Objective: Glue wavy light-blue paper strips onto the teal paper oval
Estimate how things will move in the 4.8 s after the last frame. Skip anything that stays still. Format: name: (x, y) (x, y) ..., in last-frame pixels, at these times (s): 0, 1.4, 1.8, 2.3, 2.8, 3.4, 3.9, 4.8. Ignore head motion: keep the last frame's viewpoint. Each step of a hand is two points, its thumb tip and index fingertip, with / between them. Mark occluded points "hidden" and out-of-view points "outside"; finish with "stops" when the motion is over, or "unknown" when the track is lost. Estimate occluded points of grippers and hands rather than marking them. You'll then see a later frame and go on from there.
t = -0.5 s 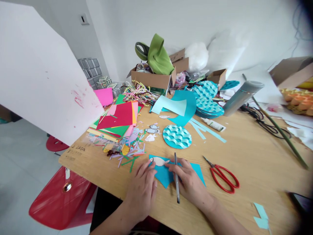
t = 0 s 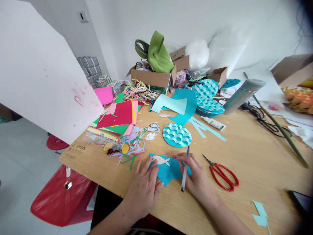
gray pen: (185, 170) (162, 148) (162, 148) (162, 147) (165, 147) (169, 148) (172, 149) (176, 148)
left hand: (161, 181)/(161, 167) (168, 184)/(162, 170) (167, 183)/(162, 170) (167, 183)/(161, 172) (167, 179)/(161, 165) (165, 175)/(162, 162) (166, 174)/(162, 162) (167, 173)/(168, 163)
right hand: (180, 164)/(174, 161) (154, 147)/(155, 153) (154, 148)/(155, 154) (155, 147)/(156, 153) (160, 145)/(161, 151) (163, 147)/(163, 153) (166, 148)/(165, 153) (171, 148)/(170, 153)

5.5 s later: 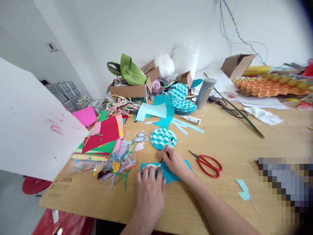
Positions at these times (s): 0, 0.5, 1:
gray pen: (167, 150) (168, 150) (168, 157)
left hand: (161, 178)/(161, 169) (162, 178)/(161, 169) (155, 176)/(160, 171)
right hand: (163, 151)/(163, 155) (164, 150)/(164, 155) (164, 157)/(166, 161)

